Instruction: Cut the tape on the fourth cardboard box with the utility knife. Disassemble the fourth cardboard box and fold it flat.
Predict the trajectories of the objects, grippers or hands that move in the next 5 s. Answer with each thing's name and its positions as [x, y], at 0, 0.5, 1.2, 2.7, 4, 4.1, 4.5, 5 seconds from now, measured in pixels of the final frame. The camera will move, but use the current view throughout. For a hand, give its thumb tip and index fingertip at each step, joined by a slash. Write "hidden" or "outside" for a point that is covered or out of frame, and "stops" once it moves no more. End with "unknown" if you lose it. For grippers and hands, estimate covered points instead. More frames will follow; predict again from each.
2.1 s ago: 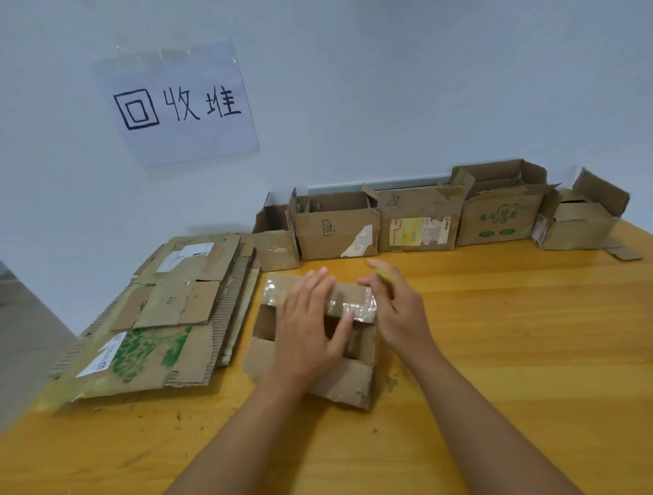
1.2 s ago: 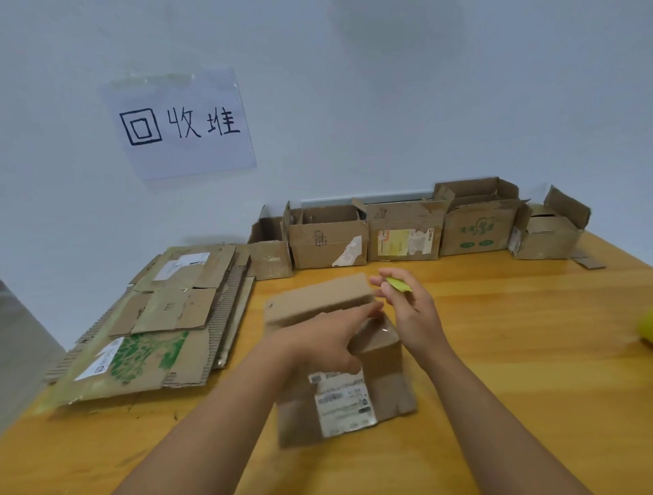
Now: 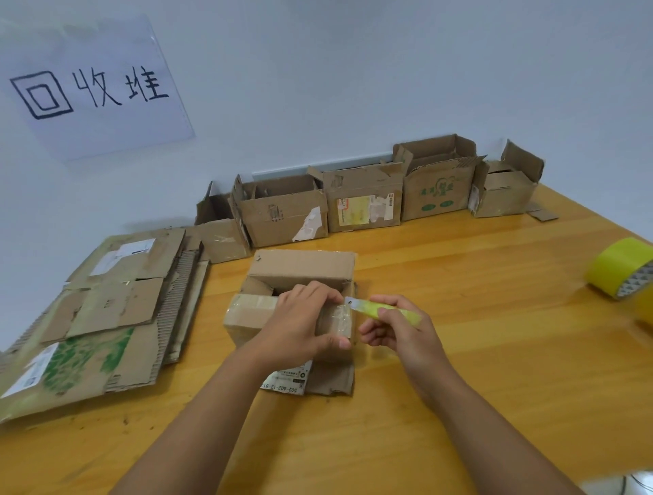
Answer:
small cardboard box with shipping label: [294, 322] [295, 318] [290, 320] [275, 261] [270, 279] [266, 278] [295, 271] [284, 326]
yellow utility knife: [384, 311] [388, 317] [358, 299] [378, 358] stops
left hand: [355, 343]/[346, 302] [355, 341]/[346, 299] [345, 334]/[334, 301] [294, 320]/[292, 301] [226, 273]/[190, 235] [226, 284]/[204, 243] [277, 339]/[267, 296] [264, 330]/[265, 303]
right hand: [380, 312]/[368, 302] [383, 314]/[370, 307] [354, 301]/[345, 273] [327, 266]/[346, 243] [299, 267]/[332, 229] [314, 262]/[324, 239] [351, 247]/[333, 239] [327, 275]/[324, 260]

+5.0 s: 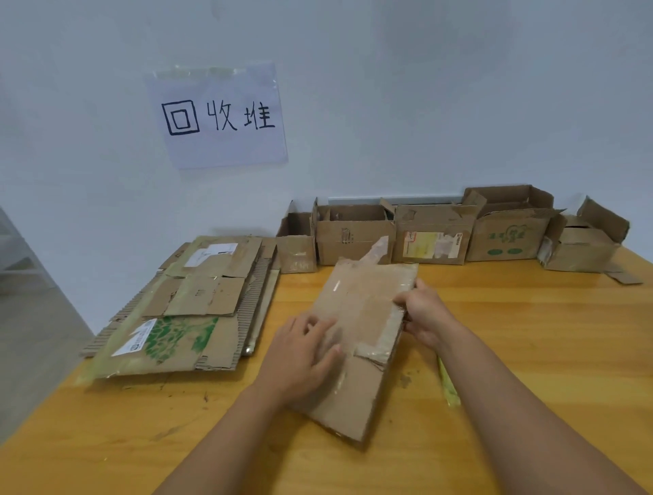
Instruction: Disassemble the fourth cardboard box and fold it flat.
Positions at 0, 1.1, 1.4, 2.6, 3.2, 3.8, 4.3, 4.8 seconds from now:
small cardboard box with shipping label: [352, 342] [334, 355] [337, 350] [350, 325] [351, 323] [301, 269] [182, 265] [189, 274]
left hand: [339, 341]/[339, 316] [360, 359]/[336, 328] [352, 356]/[343, 325] [357, 338]/[338, 308] [325, 315]/[318, 307] [285, 303]/[234, 265] [166, 280]/[170, 264] [174, 291]/[182, 285]
right hand: [395, 301]/[393, 286] [355, 321]/[355, 301] [366, 319]/[373, 313] [369, 320]/[382, 295] [371, 298]/[386, 297] [360, 262]/[361, 265] [237, 284]/[232, 258] [224, 294]/[234, 283]

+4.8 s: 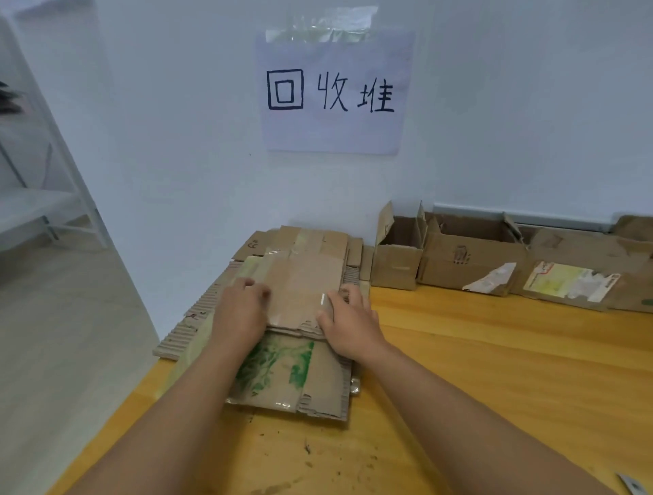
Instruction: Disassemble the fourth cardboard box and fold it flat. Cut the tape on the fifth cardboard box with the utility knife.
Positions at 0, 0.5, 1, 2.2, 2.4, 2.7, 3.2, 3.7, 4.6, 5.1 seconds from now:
small cardboard box with shipping label: [296, 284] [298, 284] [307, 276] [296, 277] stops
taped cardboard box with torn white label: [470, 255] [470, 255] [470, 255] [470, 255] [470, 255] [480, 254] [502, 282] [516, 372] [456, 382] [499, 355]
left hand: [260, 293]/[266, 286] [297, 310]/[291, 288] [310, 301]/[297, 271] [626, 334]/[621, 301] [565, 304]/[559, 267] [483, 266]/[471, 235] [515, 289]/[508, 278] [510, 386]/[466, 329] [418, 367]/[411, 330] [450, 305]/[422, 270]
right hand: [319, 307]/[326, 293] [311, 311]/[316, 286] [336, 301]/[338, 276] outside [616, 322]/[628, 288] [526, 290]/[526, 256] [529, 293]/[541, 280] [568, 383]/[573, 367] [512, 368]/[512, 303] [571, 363]/[527, 378]

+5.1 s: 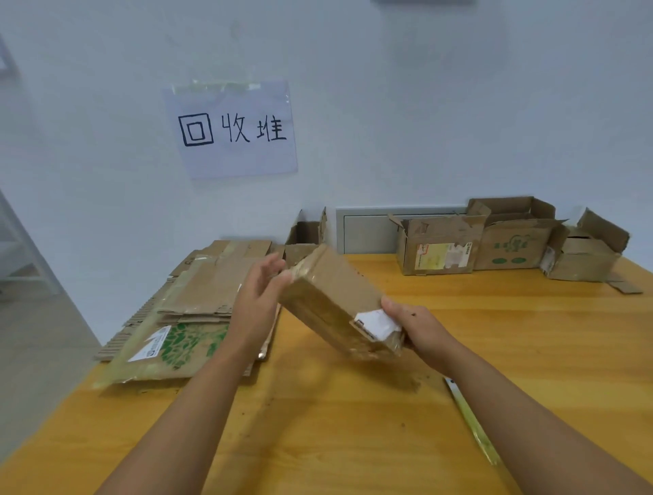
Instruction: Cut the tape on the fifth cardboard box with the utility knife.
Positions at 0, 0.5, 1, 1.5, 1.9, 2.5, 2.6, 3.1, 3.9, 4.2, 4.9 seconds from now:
yellow utility knife: [473, 424] [473, 424] [472, 424] [429, 318] [393, 280] [374, 279] [374, 278] [368, 280] [367, 297] [370, 302] [392, 330]
taped cardboard box with torn white label: [340, 303] [336, 293] [352, 306] [373, 309] [365, 297] [357, 296] [357, 297] [356, 298] [349, 294] stops
left hand: [290, 270]/[282, 252] [326, 303]/[298, 275] [353, 305]/[307, 278] [358, 309]/[326, 275] [354, 301]/[329, 271] [351, 311]/[328, 279] [350, 312]/[329, 279] [350, 313]/[328, 280] [347, 307]/[331, 279] [350, 313]/[341, 282] [346, 313]/[336, 285]
right hand: [381, 299]/[371, 319] [376, 296]/[354, 318] [443, 392]/[453, 364] [452, 309]/[433, 305] [378, 273]/[377, 259] [368, 276]/[365, 265] [368, 275]/[367, 262] [366, 279]/[366, 265] [359, 294]/[360, 281] [363, 296]/[361, 292] [383, 325]/[382, 322]

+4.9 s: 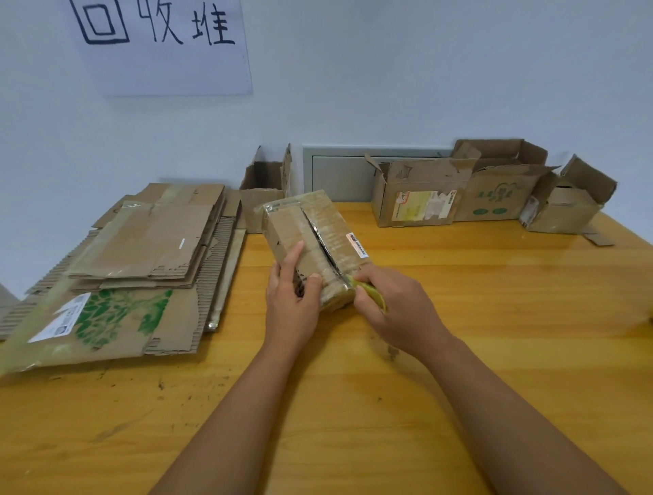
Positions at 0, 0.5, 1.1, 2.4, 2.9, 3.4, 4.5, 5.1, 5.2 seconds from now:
yellow utility knife: [368, 292] [389, 268] [375, 266] [406, 261] [409, 264] [398, 278] [396, 282] [437, 273] [427, 256]
taped cardboard box with torn white label: [316, 250] [316, 256] [310, 277] [310, 289] [312, 287] [310, 282] stops
left hand: [315, 274]/[303, 240] [318, 270]/[299, 240] [334, 285]/[333, 262] [374, 319]/[341, 278] [383, 313]/[355, 275] [381, 305]/[352, 269] [368, 293]/[350, 256] [368, 299]/[359, 258] [369, 302]/[361, 263]
right hand: [359, 289]/[358, 285] [380, 265]/[377, 237] [363, 269]/[357, 247] [399, 250]/[399, 272] [400, 255]/[390, 267] [392, 278]/[382, 264] [388, 280]/[384, 272] [432, 272]/[425, 258] [425, 250]/[426, 233]

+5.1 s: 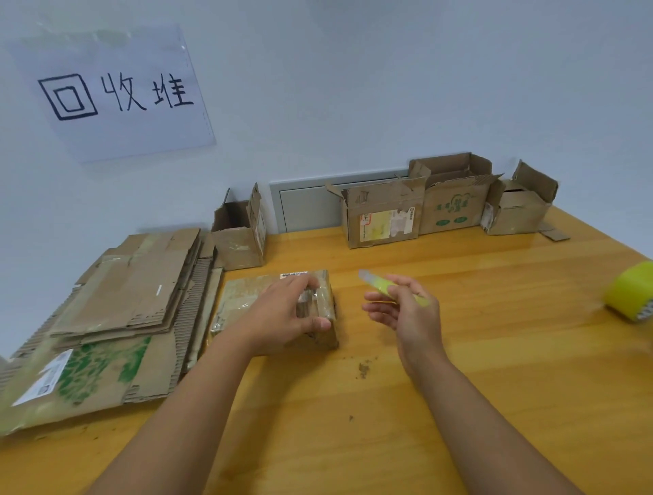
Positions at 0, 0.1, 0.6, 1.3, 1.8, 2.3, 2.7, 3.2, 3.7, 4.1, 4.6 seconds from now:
yellow utility knife: [394, 289] [382, 275] [353, 286] [377, 286] [357, 293] [355, 289] [354, 280] [363, 257] [371, 293] [386, 294] [399, 295]
taped cardboard box with torn white label: [274, 309] [275, 310] [285, 319] [280, 326] [282, 326] [282, 327] [282, 326] [285, 328] [298, 335] [285, 323] [300, 315]
left hand: [332, 321]/[322, 284] [333, 324]/[325, 288] [319, 301]/[323, 273] [319, 298]/[325, 279] [319, 296]/[328, 279] [319, 293]/[328, 279] [314, 284]/[321, 276] [326, 299]/[337, 285] [311, 289]/[288, 268] [309, 330]/[320, 267] [352, 336]/[348, 294]
right hand: [389, 289]/[381, 276] [379, 269]/[378, 254] [327, 303]/[344, 269] [373, 277]/[370, 297] [353, 287]/[350, 296] [351, 281]/[356, 292] [348, 274]/[346, 279] [358, 251]/[354, 239] [361, 294]/[349, 287] [362, 294]/[367, 286] [376, 285]/[376, 290]

